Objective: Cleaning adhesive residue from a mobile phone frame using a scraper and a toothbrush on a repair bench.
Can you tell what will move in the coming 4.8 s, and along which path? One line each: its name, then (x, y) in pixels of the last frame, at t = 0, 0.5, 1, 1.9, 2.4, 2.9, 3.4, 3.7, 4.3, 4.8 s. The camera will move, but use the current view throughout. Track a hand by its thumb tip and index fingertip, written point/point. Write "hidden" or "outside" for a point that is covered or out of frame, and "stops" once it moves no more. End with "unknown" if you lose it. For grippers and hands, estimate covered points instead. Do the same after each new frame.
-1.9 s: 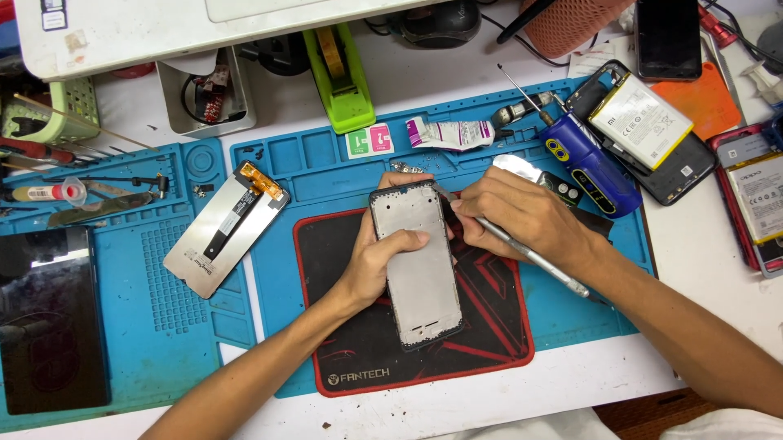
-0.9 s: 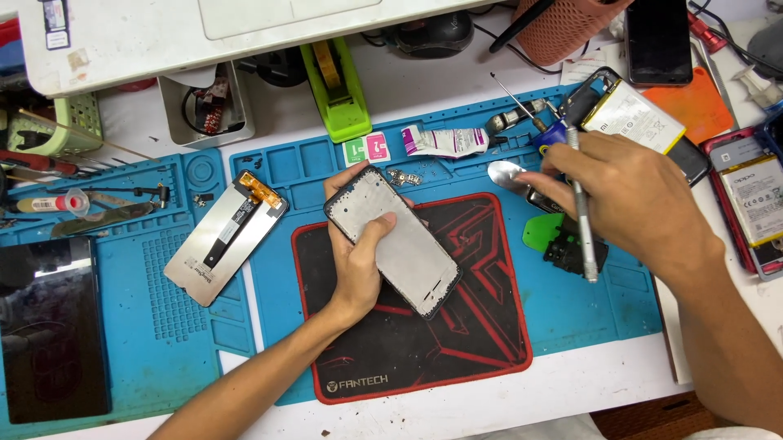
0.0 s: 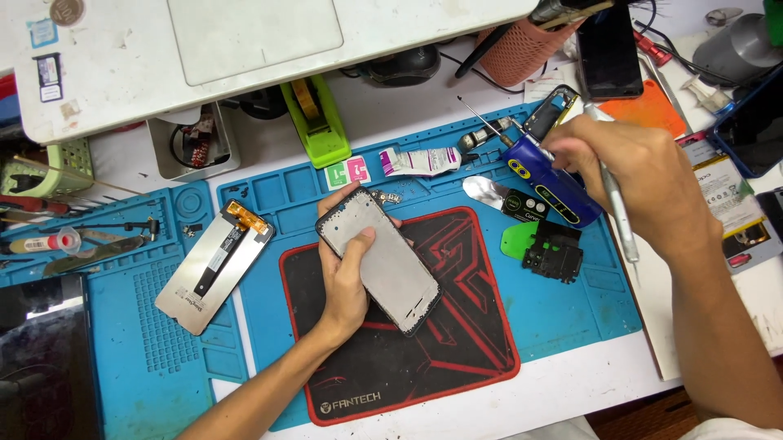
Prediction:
silver phone frame with black rim: (378, 259) (385, 273) (391, 276) (383, 279) (382, 285) (373, 276) (375, 281) (373, 280) (368, 274) (361, 269)
metal pen-shaped scraper: (612, 189) (677, 75) (703, 47) (506, 219) (479, 269) (479, 281) (453, 262) (459, 291) (468, 269) (477, 284)
green and white toothbrush: hidden hidden hidden (506, 196) (480, 239) (479, 249) (457, 229) (456, 259) (474, 239) (485, 253)
left hand: (371, 229)/(355, 193) (379, 235)/(365, 195) (383, 237)/(366, 196) (327, 225)/(388, 187) (323, 223)/(388, 198) (303, 228)/(370, 189) (312, 226)/(378, 197) (304, 227)/(373, 195) (305, 238)/(364, 199) (299, 246)/(355, 199)
right hand: (558, 142)/(555, 149) (630, 23)/(641, 17) outside (466, 205)/(454, 198) (463, 254)/(450, 267) (471, 273)/(453, 287) (437, 254)/(430, 263) (445, 286)/(431, 296) (463, 264)/(445, 275) (476, 272)/(457, 285)

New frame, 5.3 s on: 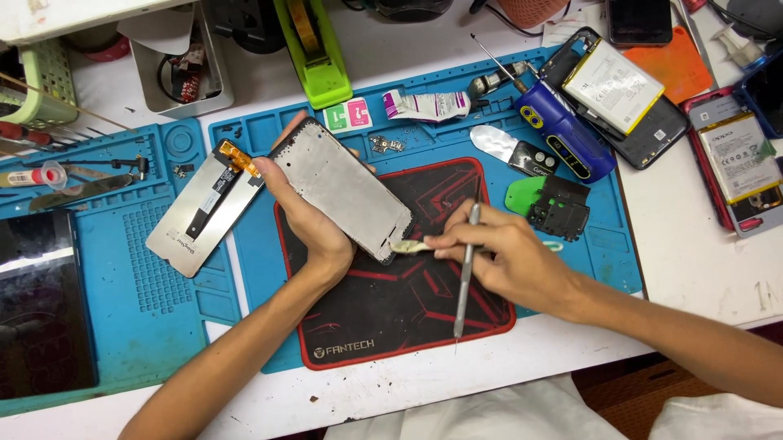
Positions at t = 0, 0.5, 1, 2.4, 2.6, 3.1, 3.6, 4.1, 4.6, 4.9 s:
silver phone frame with black rim: (340, 189) (344, 189) (337, 181) (321, 171) (367, 199) (386, 255) (384, 267) (419, 279) (403, 199) (373, 203)
metal pen-shaped scraper: (467, 266) (465, 267) (465, 242) (492, 192) (489, 191) (556, 219) (558, 219) (549, 219) (567, 199) (530, 232)
green and white toothbrush: (477, 246) (465, 243) (471, 217) (504, 171) (500, 173) (493, 164) (487, 162) (497, 159) stops
left hand: (277, 168)/(332, 124) (257, 145)/(327, 142) (248, 146)/(317, 117) (217, 131)/(287, 74) (292, 119)/(400, 147) (316, 136)/(454, 156) (321, 140)/(461, 167) (395, 167)/(466, 204) (452, 237)/(405, 144) (414, 194)/(370, 151)
right hand: (438, 251)/(431, 253) (431, 248)/(428, 249) (438, 229)/(429, 229) (480, 171)/(458, 153) (471, 175)/(456, 150) (510, 182)/(472, 150) (502, 177)/(470, 150) (468, 209)/(508, 201) (487, 166)/(534, 171) (482, 185)/(477, 171)

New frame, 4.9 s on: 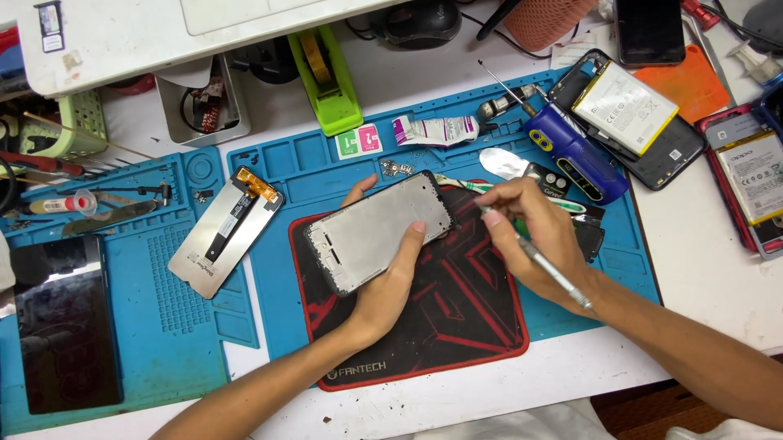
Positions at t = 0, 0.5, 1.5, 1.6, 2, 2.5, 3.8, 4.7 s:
silver phone frame with black rim: (379, 232) (378, 237) (377, 234) (376, 230) (369, 223) (350, 211) (367, 217) (371, 219)
metal pen-shaped scraper: (538, 258) (499, 266) (498, 262) (504, 260) (503, 262) (507, 277) (500, 284) (498, 283)
left hand: (419, 223)/(376, 181) (418, 224)/(384, 197) (407, 219)/(397, 204) (404, 216)/(397, 203) (394, 207)/(400, 203) (376, 190)/(392, 197) (404, 211)/(398, 196) (411, 215)/(408, 204)
right hand: (488, 211)/(483, 196) (458, 229)/(458, 219) (456, 222)/(465, 226) (461, 219)/(468, 223) (460, 224)/(470, 227) (462, 243)/(475, 251) (451, 251)/(473, 262) (449, 249)/(468, 259)

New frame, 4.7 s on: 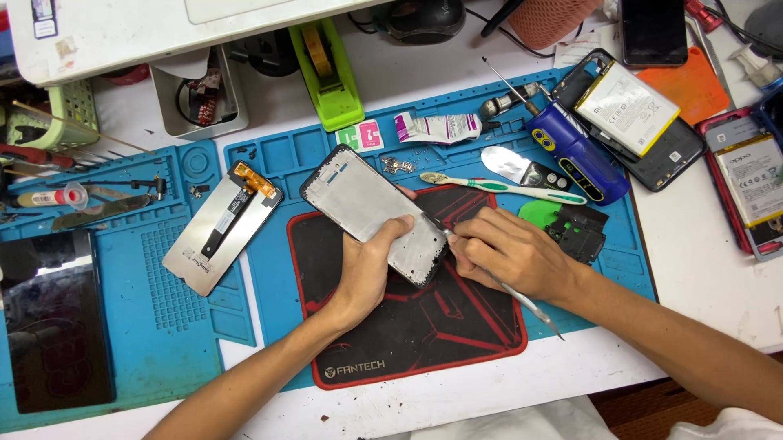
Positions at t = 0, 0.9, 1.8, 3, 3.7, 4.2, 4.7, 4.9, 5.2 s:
silver phone frame with black rim: (373, 216) (369, 212) (376, 217) (377, 215) (362, 211) (367, 212) (369, 215) (362, 214) (351, 214)
metal pen-shaped scraper: (502, 282) (508, 290) (500, 283) (504, 283) (528, 221) (513, 232) (521, 230) (515, 236) (529, 222)
green and white toothbrush: (503, 187) (503, 187) (503, 187) (503, 187) (503, 189) (492, 193) (501, 196) (495, 204) (518, 195)
left hand: (415, 213)/(411, 201) (409, 205)/(404, 195) (418, 218)/(409, 201) (421, 211)/(409, 199) (400, 203)/(391, 183) (408, 208)/(396, 186) (407, 210)/(398, 189) (401, 210)/(387, 187) (385, 197)/(370, 187)
right hand: (452, 247)/(472, 257) (461, 254)/(481, 266) (453, 248)/(466, 256) (457, 249)/(479, 261) (483, 189)/(481, 175) (484, 196)/(469, 189) (493, 209)/(476, 211) (483, 212)/(467, 210) (500, 196)/(492, 186)

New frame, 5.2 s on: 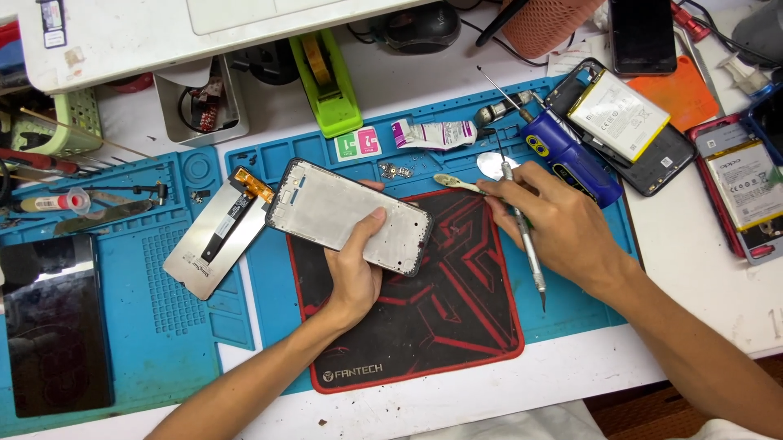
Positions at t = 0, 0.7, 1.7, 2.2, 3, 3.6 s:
silver phone frame with black rim: (349, 218) (348, 217) (357, 216) (360, 217) (387, 230) (387, 227)
metal pen-shaped scraper: (522, 226) (520, 258) (490, 288) stops
left hand: (382, 201)/(367, 191) (379, 203)/(367, 195) (392, 210)/(382, 190) (395, 208)/(387, 191) (429, 229)/(432, 222) (420, 234)/(429, 212)
right hand: (494, 200)/(486, 191) (479, 224)/(500, 245) (452, 255)/(445, 249) (454, 250)/(450, 251) (449, 248)/(456, 258) (449, 246)/(463, 253)

